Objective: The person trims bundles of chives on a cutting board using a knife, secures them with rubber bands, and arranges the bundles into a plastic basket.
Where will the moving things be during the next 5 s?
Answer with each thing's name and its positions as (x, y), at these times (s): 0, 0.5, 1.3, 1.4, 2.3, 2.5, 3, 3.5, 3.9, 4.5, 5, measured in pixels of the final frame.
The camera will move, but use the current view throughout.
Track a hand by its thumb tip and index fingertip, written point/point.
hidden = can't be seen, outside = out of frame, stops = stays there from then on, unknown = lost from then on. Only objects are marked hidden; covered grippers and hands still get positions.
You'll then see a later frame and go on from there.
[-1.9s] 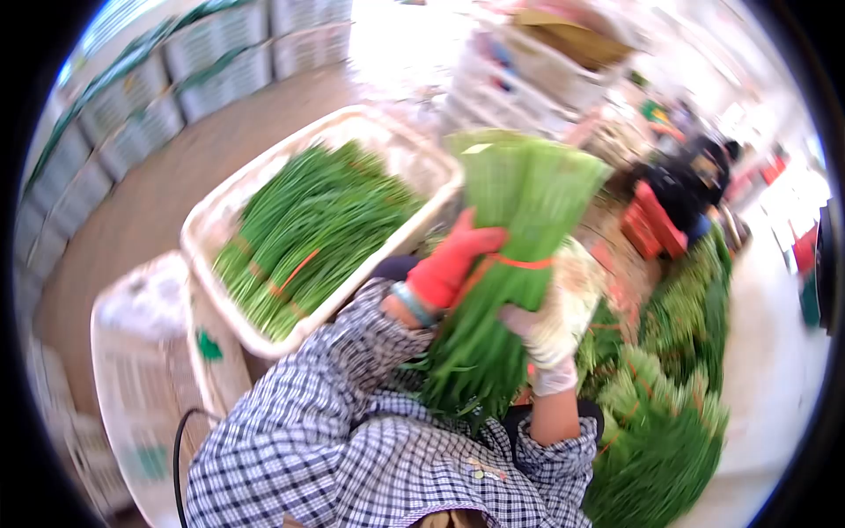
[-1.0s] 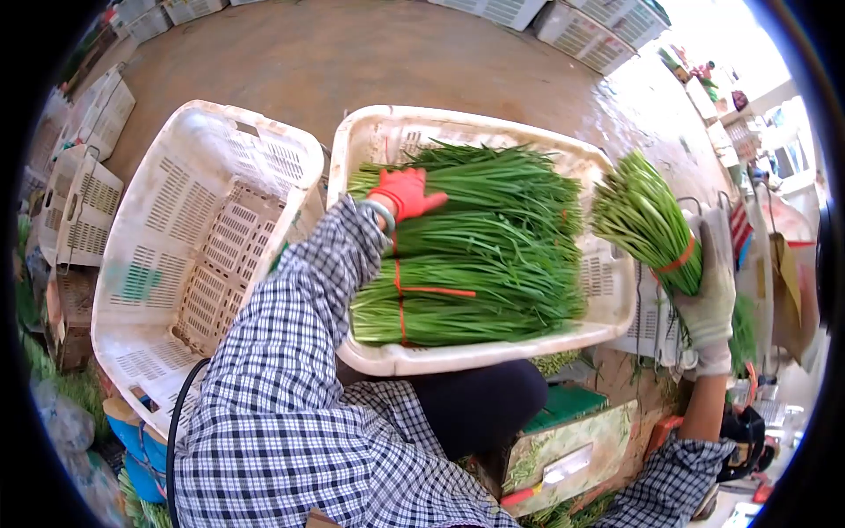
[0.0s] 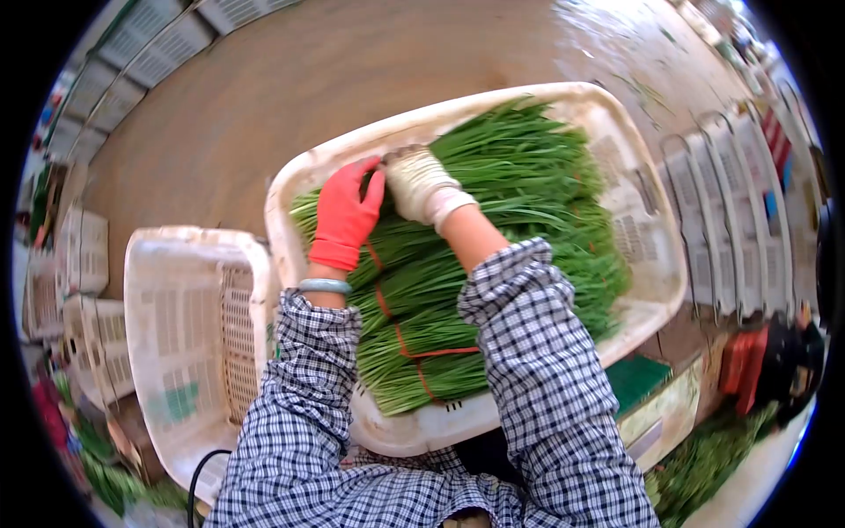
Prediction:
tied bundle of green chives: (429, 165) (454, 180) (442, 174) (443, 175) hidden hidden hidden hidden hidden hidden hidden
left hand: (379, 174)/(375, 158) (403, 200)/(402, 186) (393, 190)/(388, 179) (393, 188)/(389, 177) (441, 137)/(425, 119) (541, 231)/(538, 195) (574, 346)/(572, 316) (566, 346)/(567, 319) (558, 342)/(567, 315) (570, 339)/(563, 328) (550, 314)/(534, 304)
right hand: (398, 186)/(380, 165) (460, 205)/(464, 161) (484, 187)/(493, 153) (490, 186)/(499, 153) outside outside outside outside outside outside outside

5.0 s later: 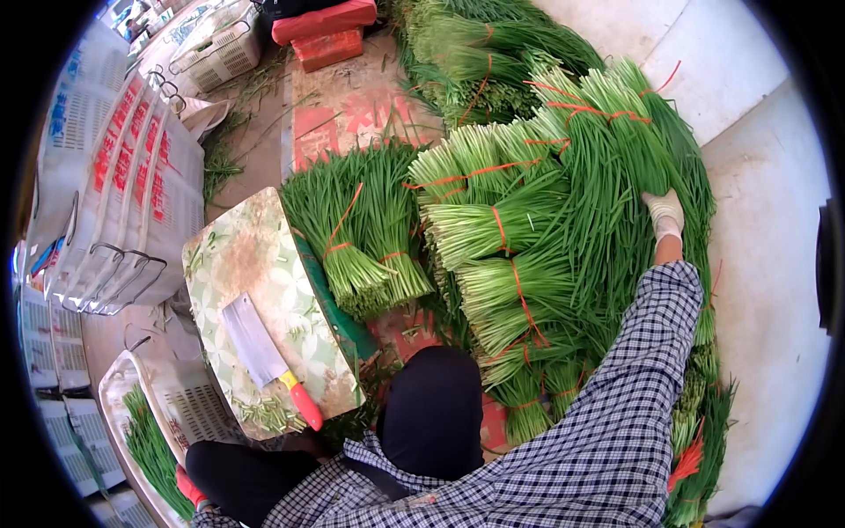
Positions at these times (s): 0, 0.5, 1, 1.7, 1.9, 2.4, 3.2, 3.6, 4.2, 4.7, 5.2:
tied bundle of green chives: (643, 152) (660, 96) (274, 411) (275, 434) (272, 434) (278, 437) (279, 437) (279, 434) (289, 442) (282, 443) (282, 437)
left hand: (183, 462)/(186, 466) (160, 411)/(152, 396) (177, 491)/(182, 451) (203, 518)/(189, 468) (202, 523)/(188, 471) (218, 527)/(201, 485) outside/(192, 484) outside/(195, 482) outside/(198, 495) outside/(194, 496) outside/(196, 498)
right hand: (643, 198)/(676, 189) (744, 141)/(746, 88) outside unknown

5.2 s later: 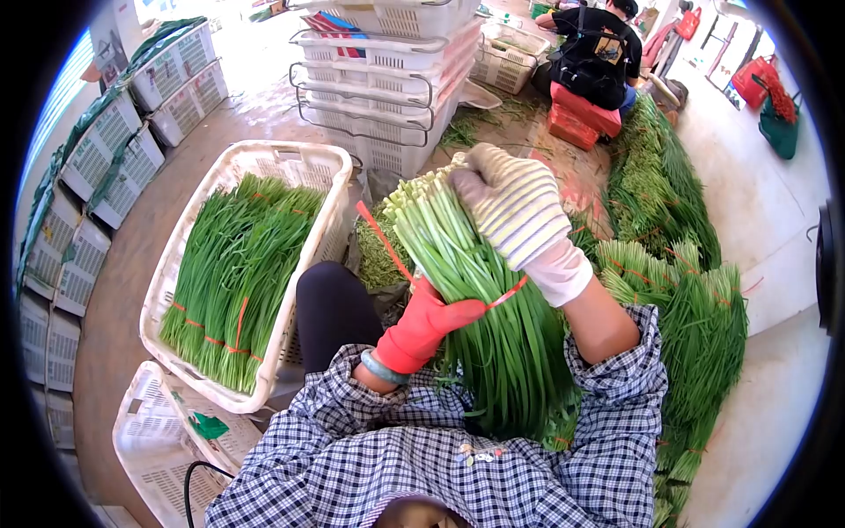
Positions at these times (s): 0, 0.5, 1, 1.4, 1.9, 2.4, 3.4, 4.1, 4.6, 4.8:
tied bundle of green chives: (486, 306) (434, 244) (382, 217) (380, 244) (375, 256) (378, 257) (407, 249) (408, 239) stops
cleaver with red handle: hidden hidden (532, 298) hidden hidden hidden (550, 268) (504, 280) stops
left hand: (477, 308)/(479, 260) (326, 162)/(377, 142) (240, 216)/(262, 188) (255, 226)/(281, 196) (261, 229)/(289, 197) (265, 225)/(295, 192) (447, 251)/(459, 237) (475, 229)/(477, 223) (486, 238)/(480, 236) (485, 236)/(480, 234)
right hand: (460, 172)/(471, 170) (524, 269)/(519, 223) (608, 234)/(599, 227) (515, 259)/(512, 240) (527, 244)/(514, 251) (453, 242)/(461, 236) (539, 297)/(551, 276) (503, 314)/(513, 291) stops

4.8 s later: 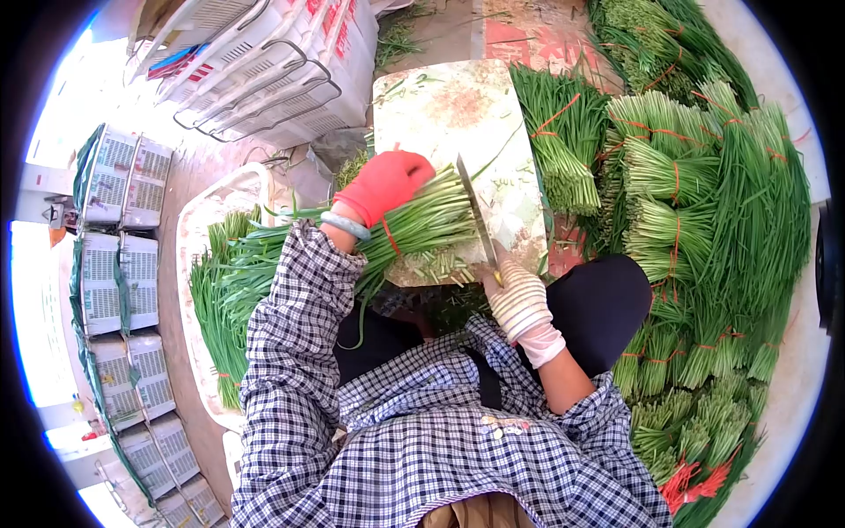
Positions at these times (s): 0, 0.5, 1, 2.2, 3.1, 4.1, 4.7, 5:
tied bundle of green chives: (341, 238) (342, 247) (345, 230) (341, 235) (360, 284) (287, 282) (256, 296) (260, 290)
cleaver with red handle: (481, 230) (508, 220) (472, 243) (470, 220) (475, 193) stops
left hand: (430, 181)/(426, 177) (442, 259)/(439, 180) (440, 224)/(427, 181) (444, 222)/(432, 191) (403, 384)/(422, 361) (270, 314)/(312, 259) (245, 333)/(279, 271) (249, 329)/(286, 269)
right hand: (486, 272)/(495, 237) (508, 276)/(521, 245) (482, 283)/(486, 245) (477, 248)/(484, 248) (389, 287)/(375, 303) (414, 396)/(422, 389) (361, 350)/(353, 326) (512, 352)/(512, 331)

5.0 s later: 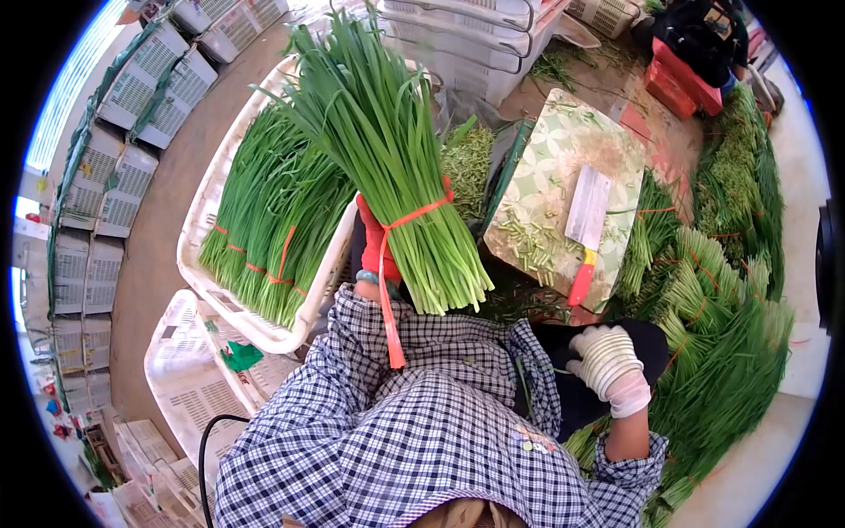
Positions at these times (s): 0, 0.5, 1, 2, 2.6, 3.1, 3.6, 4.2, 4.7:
tied bundle of green chives: (392, 172) (505, 173) (529, 227) (540, 227) (553, 235) (561, 234) (562, 237) (537, 225) (544, 229)
left hand: (353, 200)/(427, 173) (488, 252)/(484, 214) (517, 250)/(516, 227) (505, 252)/(510, 232) (532, 275)/(540, 259) (537, 280)/(546, 259) (544, 286)/(552, 263) (514, 257)/(517, 235) (520, 259)/(525, 240)
right hand: (573, 364)/(580, 347) (507, 209)/(534, 164) (575, 229)/(553, 213) (596, 258)/(604, 239) (581, 142)/(575, 113) (683, 77)/(681, 38) (638, 43)/(631, 38) (636, 211)/(645, 206) (582, 236)/(590, 222)

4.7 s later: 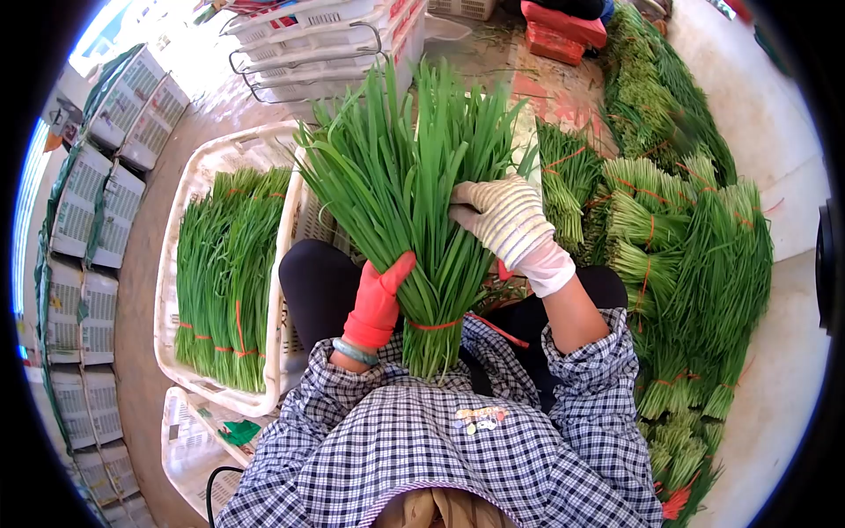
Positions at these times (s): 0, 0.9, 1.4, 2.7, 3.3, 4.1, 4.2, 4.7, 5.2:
tied bundle of green chives: (422, 222) (418, 216) (413, 205) (442, 223) (434, 226) (432, 234) (430, 234) (430, 236) (404, 139)
left hand: (408, 257)/(412, 239) (397, 256)/(399, 235) (385, 251)/(383, 229) (392, 245)/(402, 235) (403, 245)/(409, 236) (406, 242)/(415, 238) (404, 242)/(414, 237) (404, 244)/(417, 241) (339, 193)/(347, 161)
right hand: (454, 213)/(461, 197) (458, 182)/(464, 155) (511, 231)/(545, 196) (499, 222)/(511, 203) (480, 244)/(476, 229) (454, 261)/(461, 253) (459, 247)/(464, 245) (461, 270)/(453, 242) (507, 179)/(511, 155)

